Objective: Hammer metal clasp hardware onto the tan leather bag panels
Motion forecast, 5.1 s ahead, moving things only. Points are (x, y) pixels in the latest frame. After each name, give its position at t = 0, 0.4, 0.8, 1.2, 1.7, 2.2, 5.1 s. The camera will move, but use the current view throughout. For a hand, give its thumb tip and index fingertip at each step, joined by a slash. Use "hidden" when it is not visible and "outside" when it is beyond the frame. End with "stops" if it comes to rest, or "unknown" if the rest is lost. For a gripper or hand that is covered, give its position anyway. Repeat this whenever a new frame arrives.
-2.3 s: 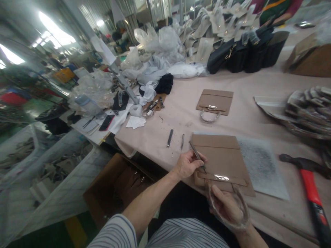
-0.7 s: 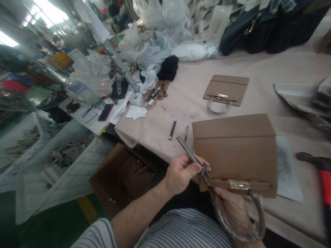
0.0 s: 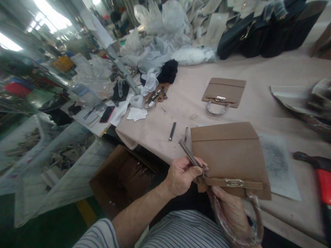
tan leather bag panel with handle: (229, 158) (219, 163) (220, 160) (229, 158) (227, 159) (229, 159) (230, 146)
two-pronged metal punch: (191, 157) (190, 157) (186, 158) (187, 157) (185, 160) (191, 156) (214, 147)
left hand: (204, 169)/(203, 167) (202, 165)/(200, 164) (198, 166)/(197, 165) (195, 164)/(197, 166) (196, 171)/(197, 169) (204, 167)/(203, 166) (213, 154)/(214, 152)
right hand: (213, 182)/(218, 162) (210, 185)/(209, 171) (207, 183)/(206, 168) (210, 187)/(212, 166) (209, 188)/(212, 168) (211, 181)/(213, 165) unknown

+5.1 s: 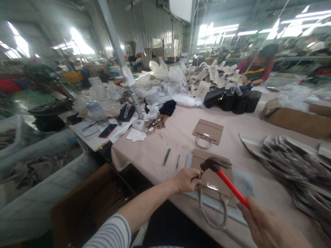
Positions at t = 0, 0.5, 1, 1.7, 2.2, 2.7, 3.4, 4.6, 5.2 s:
tan leather bag panel with handle: (211, 176) (211, 176) (211, 176) (214, 175) (219, 183) (220, 183) (217, 188) (210, 182) (207, 180)
two-pronged metal punch: (200, 175) (202, 173) (200, 174) (203, 165) (215, 177) (217, 178) (217, 179) (214, 181) (213, 178)
left hand: (199, 181)/(200, 180) (200, 182)/(201, 180) (200, 182)/(202, 179) (211, 173)/(209, 173) (225, 186)/(223, 186) (228, 188)/(227, 189) (228, 189)/(226, 191) (227, 192)/(224, 192) (222, 189)/(223, 188)

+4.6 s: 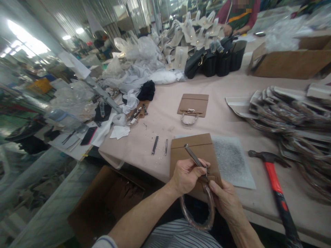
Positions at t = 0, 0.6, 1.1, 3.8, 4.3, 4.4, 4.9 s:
tan leather bag panel with handle: (195, 159) (193, 158) (192, 158) (186, 153) stops
two-pronged metal punch: (195, 158) (196, 156) (198, 159) (208, 157) (206, 161) stops
red-handled claw hammer: (274, 178) (274, 178) (274, 178) hidden hidden hidden (273, 170)

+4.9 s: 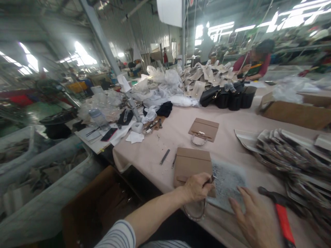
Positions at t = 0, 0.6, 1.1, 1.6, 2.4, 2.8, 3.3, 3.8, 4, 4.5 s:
two-pronged metal punch: (211, 179) (172, 141) (157, 148) stops
flat dark metal punch: (164, 156) (164, 156) (164, 156) (164, 156) (164, 156) (166, 153) (174, 159) (185, 168) (184, 167) (185, 171)
left hand: (213, 186)/(214, 183) (176, 146)/(175, 151) (185, 178)/(185, 179) (179, 183)/(183, 188) (165, 159)/(163, 158) (164, 162)/(163, 161) (177, 165)/(175, 164) (189, 175)/(188, 172) (188, 174)/(188, 173) (189, 178)/(190, 176)
right hand: (232, 198)/(236, 187) (210, 190)/(209, 180) (207, 186)/(203, 182) (208, 189)/(203, 191) (206, 188)/(204, 184) stops

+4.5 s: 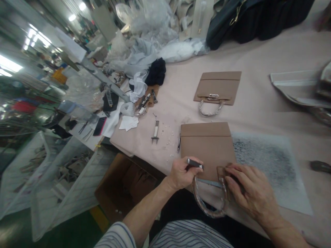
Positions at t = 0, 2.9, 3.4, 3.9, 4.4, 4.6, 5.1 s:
flat dark metal punch: (194, 163) (200, 176) (201, 175) (200, 177) (201, 176) (202, 176) (206, 176)
red-handled claw hammer: (323, 167) outside (255, 201) (289, 188) (319, 177) (267, 161) (234, 149)
left hand: (201, 168)/(202, 165) (206, 170)/(204, 168) (208, 170)/(207, 167) (208, 170)/(207, 167) (207, 171)/(208, 168) (209, 173)/(210, 165) (206, 174)/(208, 173)
right hand: (228, 178)/(226, 172) outside/(313, 215) (272, 241)/(279, 245) unknown

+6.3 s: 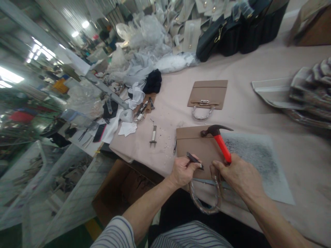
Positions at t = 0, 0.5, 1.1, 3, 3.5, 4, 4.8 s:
flat dark metal punch: (194, 161) (199, 160) (200, 163) (205, 163) (205, 165) (204, 163) (163, 139)
red-handled claw hammer: (223, 148) (223, 149) (232, 153) outside outside (328, 197) (328, 196)
left hand: (200, 163)/(200, 163) (203, 165)/(205, 164) (204, 166)/(205, 166) (206, 168)/(206, 166) (207, 168)/(207, 167) (207, 170)/(208, 167) (165, 144)/(163, 144)
right hand: (217, 161)/(226, 163) (217, 160)/(227, 162) (231, 156)/(236, 169) (289, 235)/(300, 242) unknown

